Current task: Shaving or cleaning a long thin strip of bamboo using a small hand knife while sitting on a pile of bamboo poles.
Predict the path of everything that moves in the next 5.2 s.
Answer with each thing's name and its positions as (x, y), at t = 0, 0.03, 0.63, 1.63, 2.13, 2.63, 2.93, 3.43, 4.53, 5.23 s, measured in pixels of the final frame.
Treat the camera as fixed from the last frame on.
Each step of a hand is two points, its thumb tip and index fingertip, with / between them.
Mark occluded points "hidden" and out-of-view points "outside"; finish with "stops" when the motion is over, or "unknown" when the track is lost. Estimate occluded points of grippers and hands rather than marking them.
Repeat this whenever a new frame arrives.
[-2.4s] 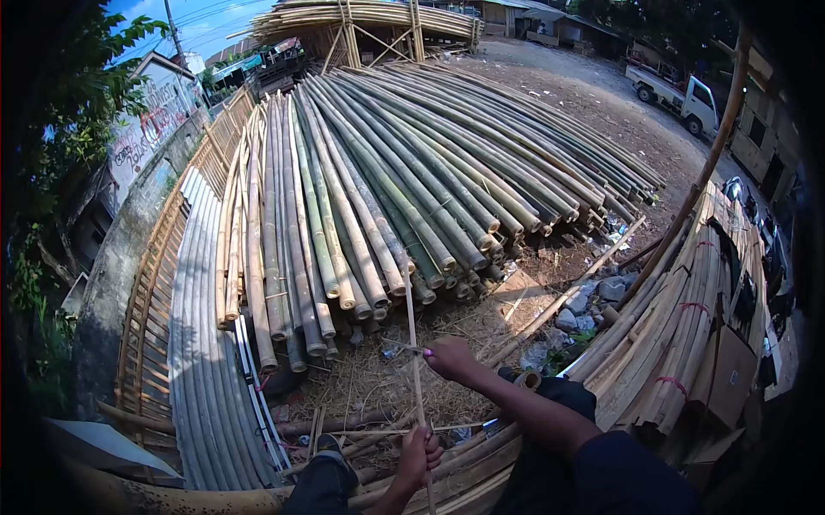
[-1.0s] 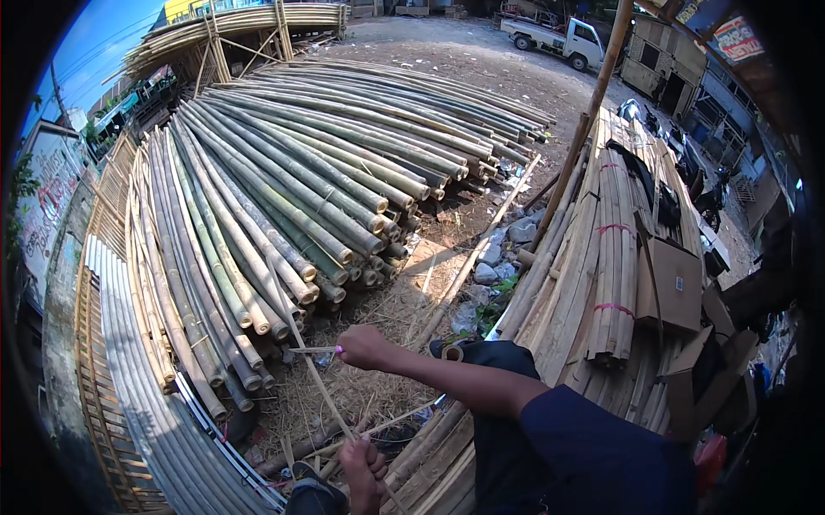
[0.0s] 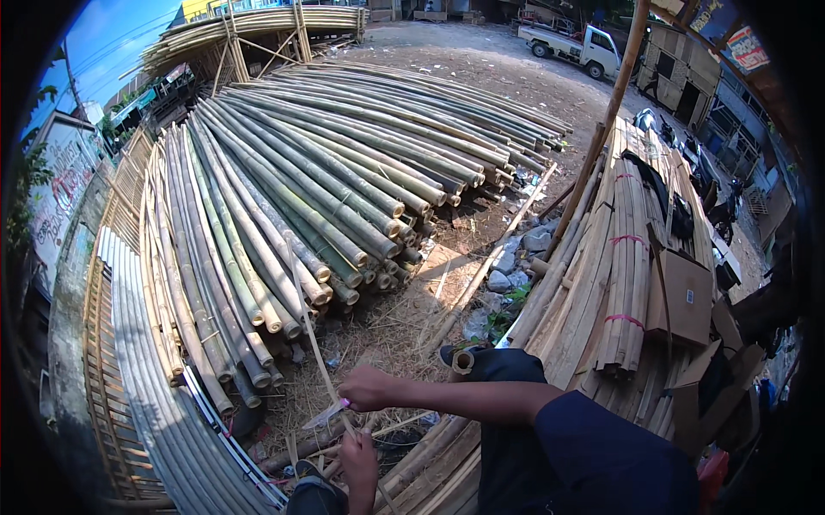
long thin bamboo strip: (331, 390) (334, 393) (326, 384) (344, 408) (353, 420) (351, 401) (349, 404) (344, 403) (328, 399) (336, 402)
small knife with pink handle: (335, 408) (333, 387) (336, 406) (349, 372) (353, 404) (354, 344) (348, 356) (358, 330) (338, 362) (347, 422)
left hand: (361, 426)/(363, 439) (364, 428)/(365, 440) (365, 429)/(361, 439) (369, 428)/(365, 442) (374, 428)/(368, 440) (373, 432)/(366, 444) (374, 433)/(366, 446) (358, 426)/(361, 438) (336, 419)/(347, 432) (353, 429)/(364, 442)
right hand: (350, 392)/(358, 386) (351, 380)/(359, 375) (350, 382)/(359, 380) (363, 366)/(372, 363) (361, 386)/(370, 380) (364, 354)/(372, 352) (363, 357)/(372, 355) (353, 334)/(366, 342) (333, 373)/(346, 376) (353, 408)/(362, 403)

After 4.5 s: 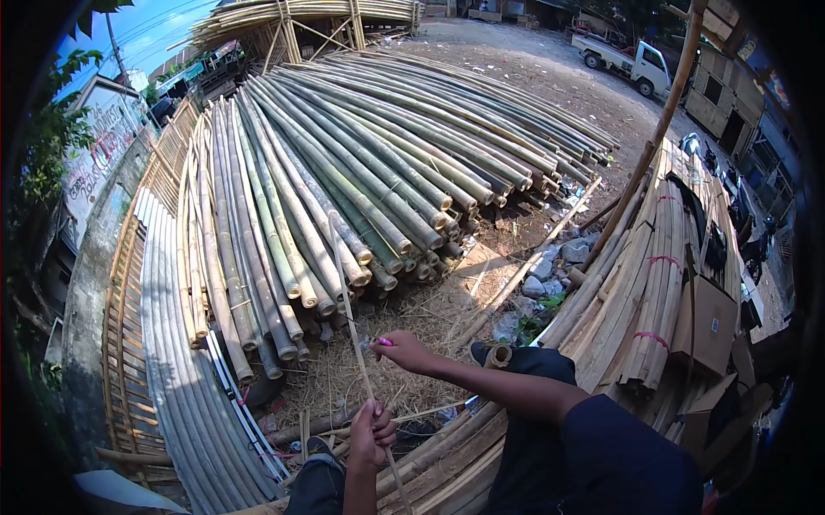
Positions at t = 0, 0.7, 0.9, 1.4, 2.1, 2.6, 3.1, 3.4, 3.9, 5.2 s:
long thin bamboo strip: (363, 376) (370, 381) (371, 379) (364, 382) (392, 386) (364, 379) (373, 389) (397, 400) (375, 405) (387, 398)
small knife with pink handle: (378, 341) (376, 402) (376, 384) (370, 397) (388, 335) (373, 397) (380, 396) (393, 335) (380, 389) (394, 345)
left hand: (367, 398)/(376, 411) (382, 410)/(391, 424) (382, 409)/(391, 423) (375, 408)/(384, 421) (399, 414)/(404, 428) (380, 409)/(387, 422) (381, 404)/(388, 416) (397, 412)/(405, 426) (373, 409)/(380, 424) (387, 409)/(396, 425)
right hand: (371, 352)/(383, 357) (385, 389)/(394, 385) (387, 377)/(394, 373) (382, 392)/(389, 387) (390, 345)/(399, 345) (383, 386)/(389, 381) (389, 389)/(397, 385) (395, 343)/(405, 344) (388, 385)/(394, 381) (395, 358)/(405, 356)

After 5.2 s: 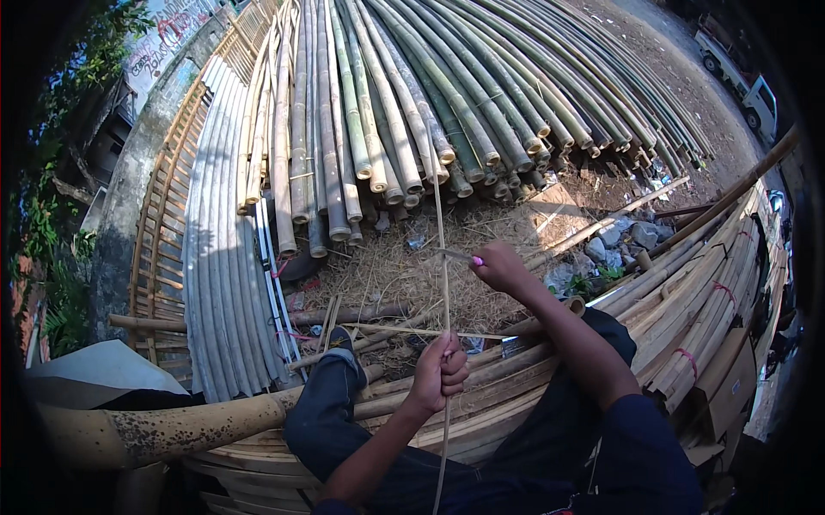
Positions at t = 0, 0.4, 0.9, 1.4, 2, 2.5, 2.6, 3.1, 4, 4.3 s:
long thin bamboo strip: (447, 315) (461, 320) (468, 317) (434, 310) (465, 329) (434, 321) stops
small knife with pink handle: (468, 257) (483, 237) (492, 211) (452, 266) (479, 239) (442, 301) (442, 297) (431, 299) (439, 307) (443, 290)
left hand: (442, 328)/(446, 349) (452, 338)/(456, 360) (462, 334)/(463, 355) (430, 308)/(440, 327) (455, 337)/(459, 359) (435, 325)/(441, 344) (432, 322)/(439, 342) stops
right hand: (465, 272)/(474, 272) (474, 251)/(484, 253) (482, 218)/(485, 237) (438, 271)/(447, 280) (468, 250)/(480, 255) (451, 293)/(457, 291) (452, 287)/(456, 285) (442, 293)/(447, 290) (446, 304)/(458, 296) (451, 290)/(459, 286)

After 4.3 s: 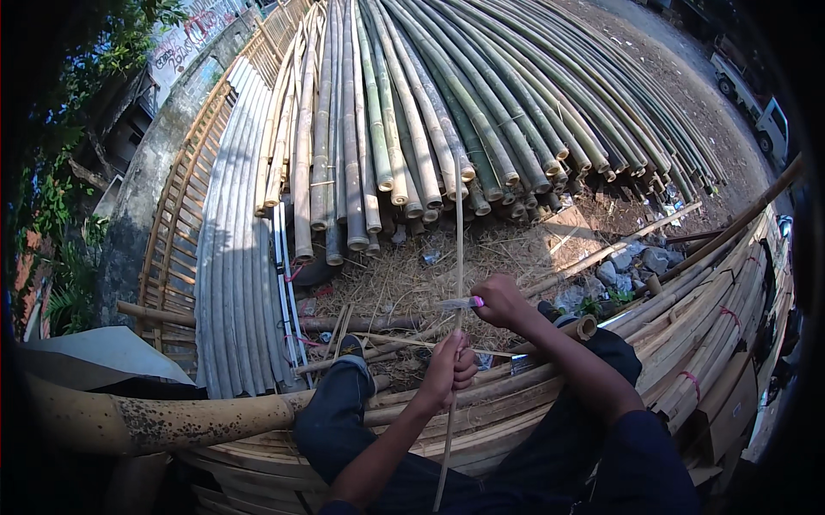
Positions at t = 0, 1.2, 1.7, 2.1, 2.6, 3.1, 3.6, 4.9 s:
long thin bamboo strip: (459, 328) (464, 335) (459, 336) (456, 333) (490, 351) (491, 351) (496, 358) (454, 348)
small knife with pink handle: (465, 303) (470, 297) (458, 324) (459, 318) (512, 237) (514, 238) (508, 242) (461, 314)
left hand: (456, 327)/(460, 347) (466, 336)/(473, 352) (465, 337)/(470, 349) (461, 337)/(467, 350) (488, 360)/(489, 371) (486, 356)/(490, 373) (487, 357)/(488, 381) (462, 327)/(464, 340)
right hand: (473, 303)/(481, 300) (478, 295)/(489, 293) (473, 308)/(483, 305) (472, 301)/(482, 300) (507, 252)/(515, 258) (511, 250)/(520, 255) (508, 253)/(516, 257) (472, 306)/(479, 304)

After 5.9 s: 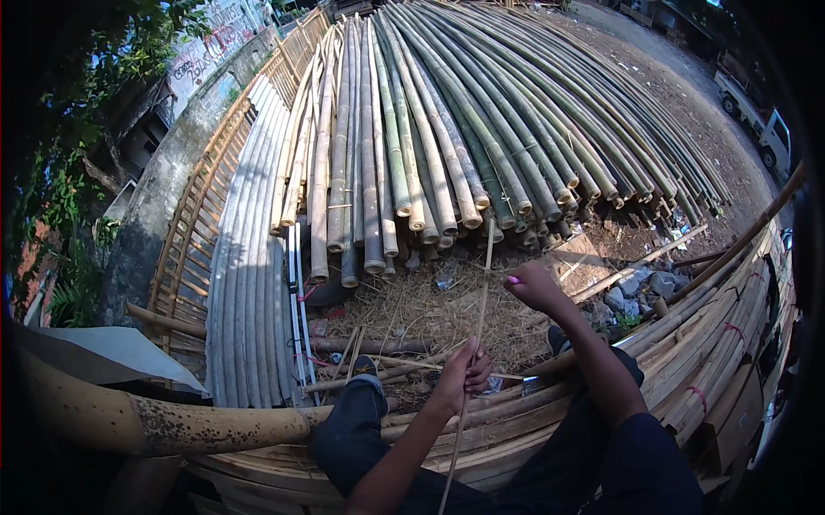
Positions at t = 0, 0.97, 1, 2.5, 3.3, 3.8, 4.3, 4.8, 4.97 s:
long thin bamboo strip: (472, 360) (546, 407) (542, 401) (469, 370) (519, 408) (475, 389) (468, 381) stops
small knife with pink handle: (504, 277) (562, 232) (561, 230) (491, 268) (536, 247) (480, 333) (487, 309) (471, 338) (469, 330)
left hand: (470, 336)/(479, 353) (549, 405)/(546, 420) (538, 397)/(536, 413) (465, 327)/(479, 341) (528, 376)/(529, 394) (470, 343)/(480, 362) (474, 336)/(476, 349) (476, 347)/(478, 357) (474, 349)/(476, 357)
right hand: (508, 275)/(519, 282) (557, 230)/(564, 242) (555, 229)/(562, 242) (482, 280)/(488, 297) (522, 249)/(534, 264) (482, 322)/(493, 317) (491, 308)/(504, 306) (481, 337)/(488, 333) (476, 330)/(484, 327)

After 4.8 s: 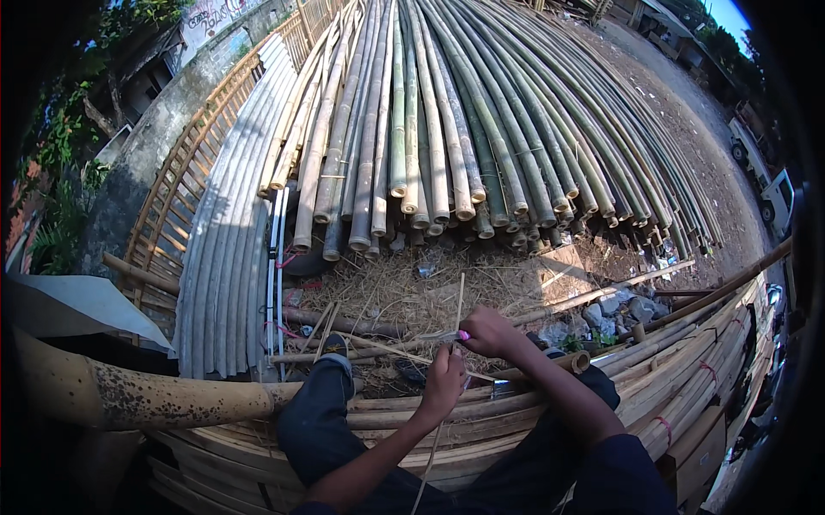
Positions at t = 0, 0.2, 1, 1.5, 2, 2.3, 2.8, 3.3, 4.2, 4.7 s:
long thin bamboo strip: (449, 384) (446, 383) (434, 371) (440, 370) (442, 369) (464, 385) (452, 375) (475, 388) (464, 376) (450, 368)
small knife with pink handle: (452, 336) (452, 327) (463, 290) (455, 325) (467, 301) (548, 246) (463, 327) (518, 250) (504, 257) (472, 307)
left hand: (458, 347)/(458, 357) (456, 348)/(456, 356) (442, 323)/(447, 335) (457, 337)/(458, 353) (456, 347)/(456, 358) (478, 363)/(479, 379) (465, 345)/(469, 357) (487, 368)/(486, 383) (482, 363)/(479, 375) (464, 342)/(464, 357)
right hand: (463, 336)/(471, 333) (459, 328)/(467, 326) (448, 301)/(452, 308) (462, 325)/(472, 323) (483, 288)/(491, 292) (533, 242)/(537, 257) (474, 320)/(482, 316) (522, 261)/(526, 267) (523, 263)/(527, 269) (484, 296)/(493, 296)

